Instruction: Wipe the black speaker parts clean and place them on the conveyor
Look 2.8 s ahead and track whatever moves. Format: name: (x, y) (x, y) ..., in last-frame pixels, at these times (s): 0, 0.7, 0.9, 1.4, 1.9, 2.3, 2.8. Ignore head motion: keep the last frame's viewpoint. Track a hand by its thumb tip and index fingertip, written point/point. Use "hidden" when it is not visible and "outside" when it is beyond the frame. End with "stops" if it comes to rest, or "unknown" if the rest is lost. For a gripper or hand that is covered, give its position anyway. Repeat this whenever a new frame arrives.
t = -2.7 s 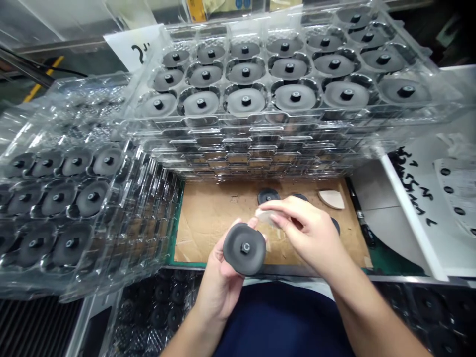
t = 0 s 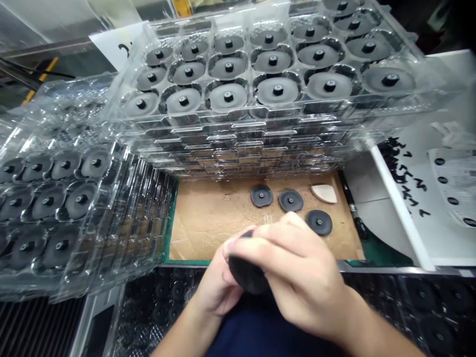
black speaker diaphragm: (248, 268) (246, 250) (235, 247) (234, 249) (226, 267) (230, 260) (240, 272)
beige wedge sponge: hidden (283, 252) (247, 264) (231, 232) (249, 215) (264, 225) hidden
left hand: (240, 271)/(251, 230) (241, 271)/(241, 225) (244, 252)/(235, 222) (240, 248)/(244, 222) (218, 253)/(249, 243) (229, 254)/(249, 235) (232, 263)/(251, 235)
right hand: (268, 259)/(239, 257) (281, 258)/(265, 236) (240, 260)/(222, 258) (252, 243)/(232, 244) (254, 214)/(241, 213) (265, 230)/(257, 221) (237, 257)/(214, 269)

